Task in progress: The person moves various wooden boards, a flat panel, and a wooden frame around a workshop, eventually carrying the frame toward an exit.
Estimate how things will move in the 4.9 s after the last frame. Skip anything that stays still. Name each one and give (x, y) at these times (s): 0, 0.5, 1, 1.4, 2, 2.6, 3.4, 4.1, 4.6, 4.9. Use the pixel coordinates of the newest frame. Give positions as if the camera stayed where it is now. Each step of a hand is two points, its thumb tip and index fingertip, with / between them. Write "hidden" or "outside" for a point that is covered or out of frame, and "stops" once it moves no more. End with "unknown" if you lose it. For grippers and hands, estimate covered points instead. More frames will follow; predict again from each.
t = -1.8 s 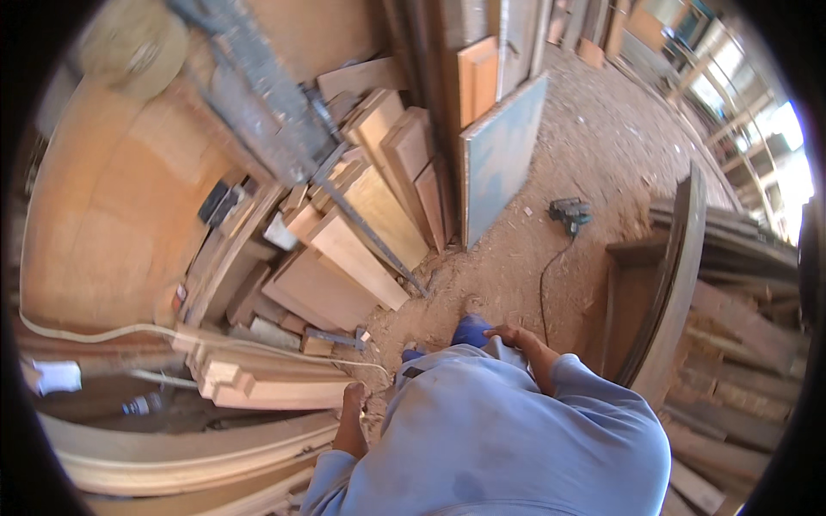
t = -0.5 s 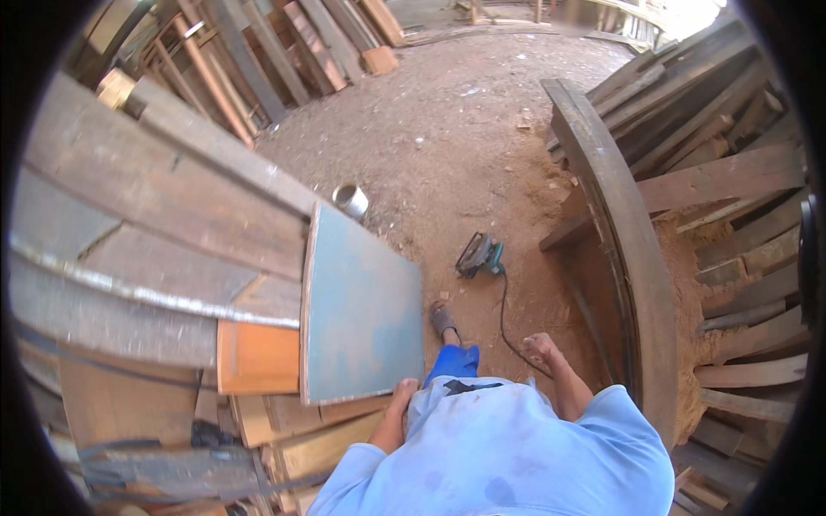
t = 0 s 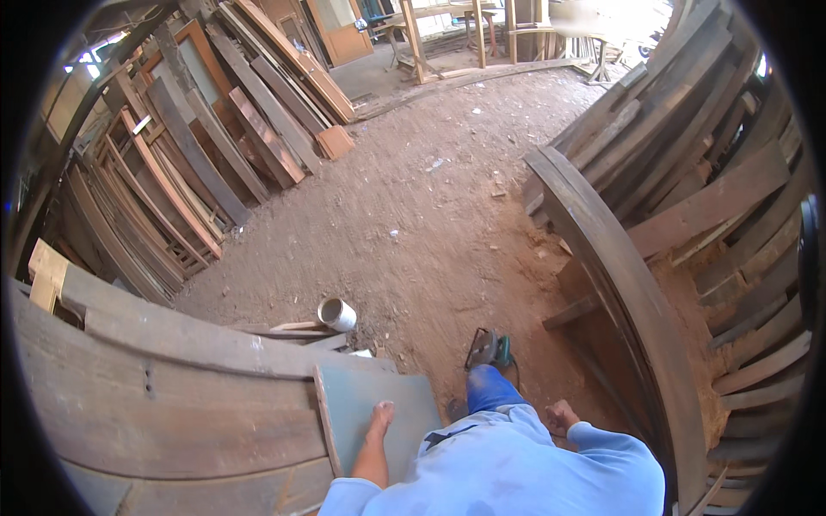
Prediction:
left hand: (393, 406)/(392, 406) (394, 302)/(396, 306) (386, 275)/(387, 281) (383, 184)/(382, 189) (431, 148)/(430, 150) (461, 98)/(459, 99) (505, 85)/(503, 88) (552, 64)/(550, 67) (561, 70)/(559, 74) (571, 69)/(569, 72)
right hand: (546, 413)/(546, 415) (486, 327)/(488, 328) (437, 184)/(438, 189) (484, 216)/(487, 223) (508, 143)/(512, 147) (523, 128)/(525, 133) (570, 98)/(569, 100) (579, 98)/(577, 98) (609, 83)/(608, 86) (611, 76)/(610, 78)

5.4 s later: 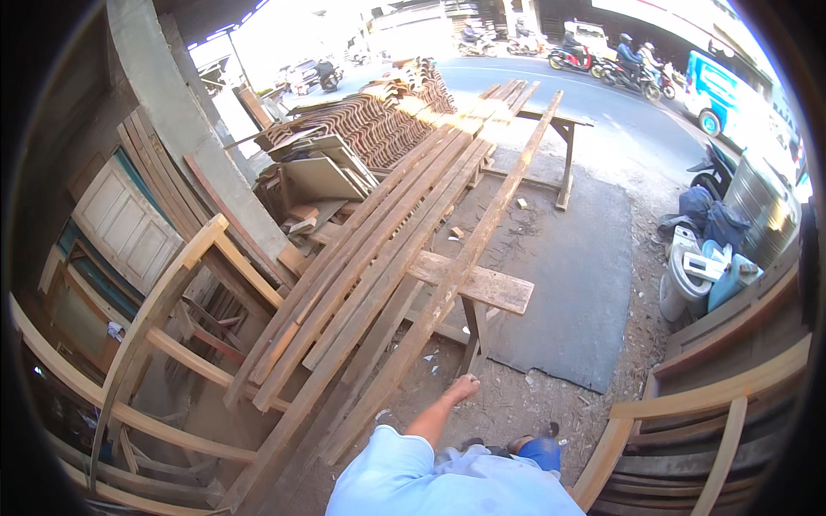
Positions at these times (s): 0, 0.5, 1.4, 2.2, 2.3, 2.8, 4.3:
left hand: (477, 384)/(474, 383) (512, 385)/(506, 393) (543, 258)/(541, 262) (591, 245)/(587, 250) (597, 243)/(593, 248) (608, 228)/(604, 233) (591, 220)/(592, 226)
right hand: (564, 467)/(561, 471) (613, 355)/(602, 365) (637, 331)/(636, 347) (653, 217)/(639, 223) (646, 258)/(637, 272) (619, 326)/(615, 333) (641, 198)/(641, 201)

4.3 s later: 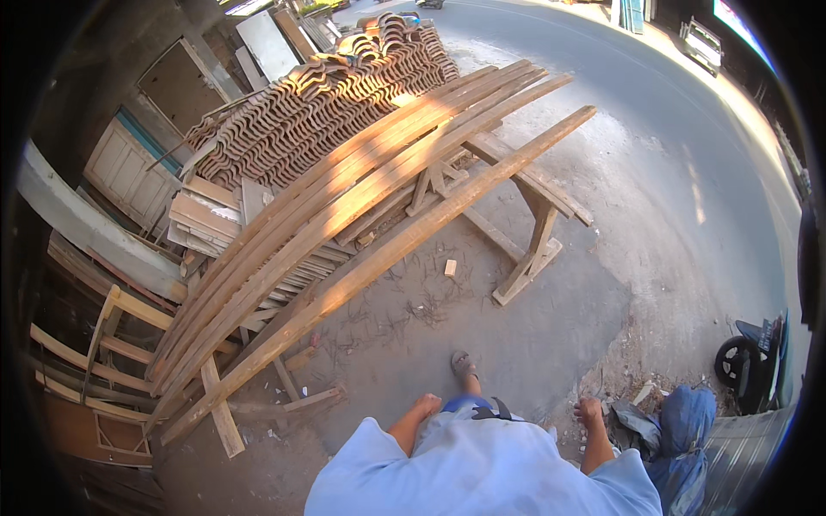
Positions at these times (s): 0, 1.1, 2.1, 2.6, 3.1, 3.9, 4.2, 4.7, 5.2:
long narrow wooden beam: (394, 248) (349, 255) (411, 269) (411, 272) (385, 275) (302, 324) (306, 329) (306, 329) (276, 367)
left hand: (436, 403)/(436, 407) (348, 279)/(340, 285) (350, 307)/(347, 309) (350, 300)/(345, 304) (349, 281)/(342, 284) (440, 439)/(446, 442) (467, 432)/(472, 432) (380, 456)/(386, 453) (368, 456)/(373, 456)
right hand: (576, 401)/(573, 402) (451, 184)/(453, 174) (449, 200)/(453, 201) (451, 201)/(455, 203) (451, 196)/(454, 195) (369, 256)/(377, 252) (367, 258)/(372, 256) (261, 363)/(251, 346) (265, 371)/(256, 361)

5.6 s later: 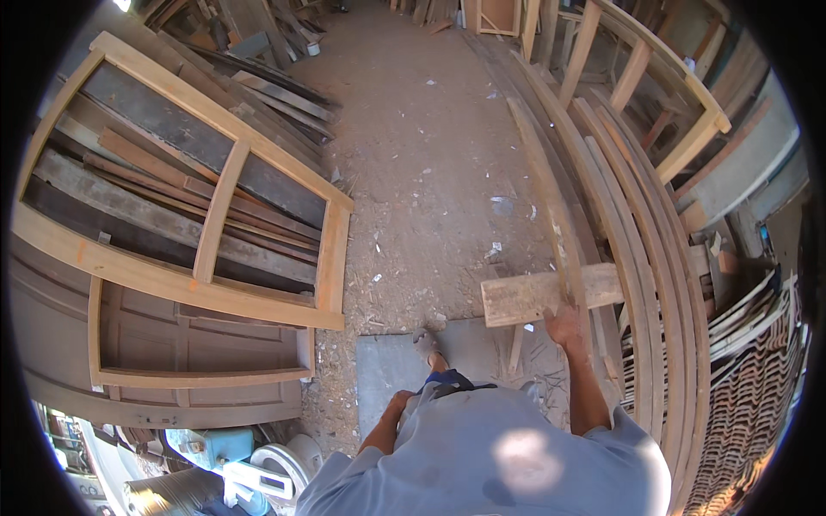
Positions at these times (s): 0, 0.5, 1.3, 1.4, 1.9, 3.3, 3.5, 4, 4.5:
long narrow wooden beam: (577, 310) (604, 268) (604, 268) (604, 268) hidden hidden hidden hidden hidden
left hand: (416, 399)/(416, 398) (374, 299)/(373, 301) (359, 222)/(361, 226) (359, 218)/(360, 224) (332, 123)/(332, 127) (343, 54)/(344, 57) (345, 55)/(344, 59) (345, 62)/(345, 66) (318, 59)/(318, 62)
right hand: (549, 314)/(563, 297) (516, 276)/(527, 276) (438, 132)/(442, 135) (421, 118)/(423, 122) (444, 128)/(445, 130) (411, 61)/(414, 64) (403, 55)/(404, 56) (364, 30)/(365, 31) (365, 38)/(367, 39)

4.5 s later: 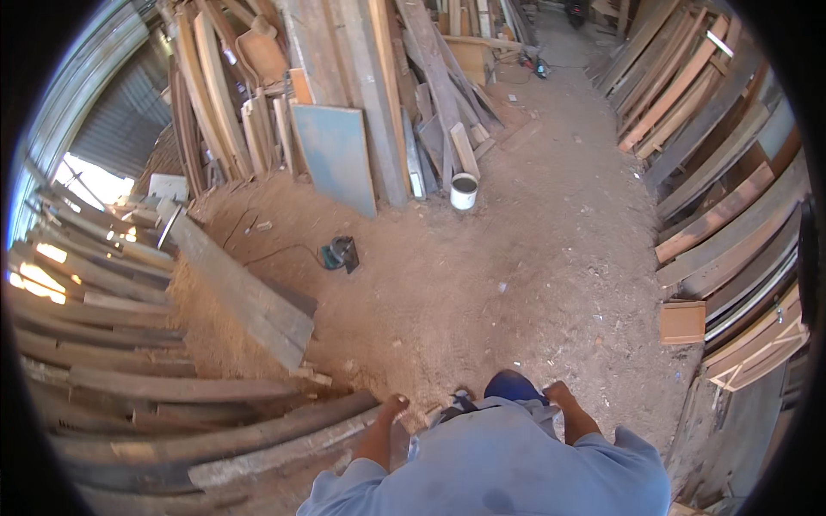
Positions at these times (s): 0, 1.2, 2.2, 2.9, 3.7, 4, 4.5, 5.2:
blue painted wooden panel: (336, 157) (336, 157) (323, 142) (333, 150) (315, 183) (313, 185) (309, 182) (265, 173)
left hand: (409, 400)/(408, 403) (351, 252)/(352, 256) (324, 224)/(328, 229) (280, 177)/(282, 182) (257, 141)/(262, 144) (258, 140)/(264, 142) (259, 136)/(262, 138) (211, 140)/(214, 141)
right hand: (543, 398)/(546, 397) (402, 171)/(407, 173) (338, 116)/(345, 111) (350, 112)/(364, 117) (351, 180)/(360, 186) (348, 175)/(355, 184) (347, 170)/(354, 180) (302, 159)/(312, 165)

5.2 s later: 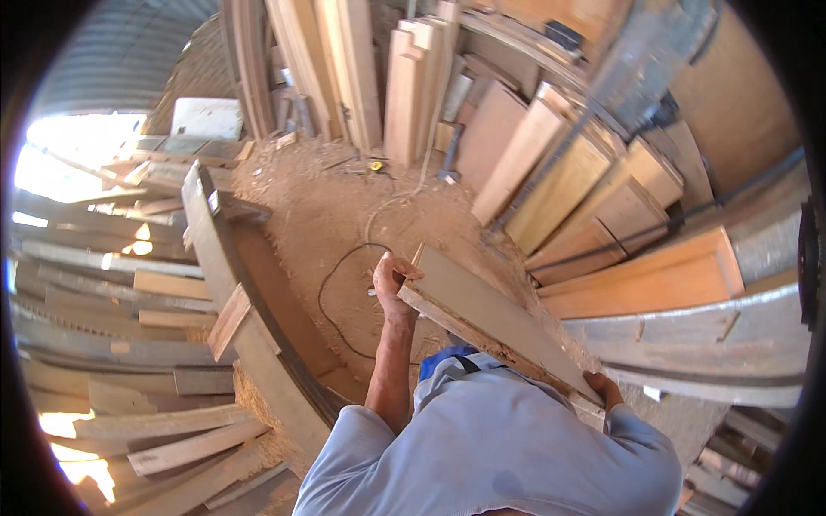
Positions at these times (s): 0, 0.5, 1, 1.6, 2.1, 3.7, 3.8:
blue painted wooden panel: (490, 320) (417, 259) (328, 153) (241, 111) (248, 118) (207, 93) (207, 93)
left hand: (386, 256)/(401, 270) (299, 207)/(315, 219) (264, 143)/(276, 149) (219, 101)/(228, 106) (190, 97)/(196, 97) (187, 91)/(187, 95) (187, 90)/(188, 94)
right hand: (585, 372)/(589, 381) (546, 301)/(554, 312) unknown

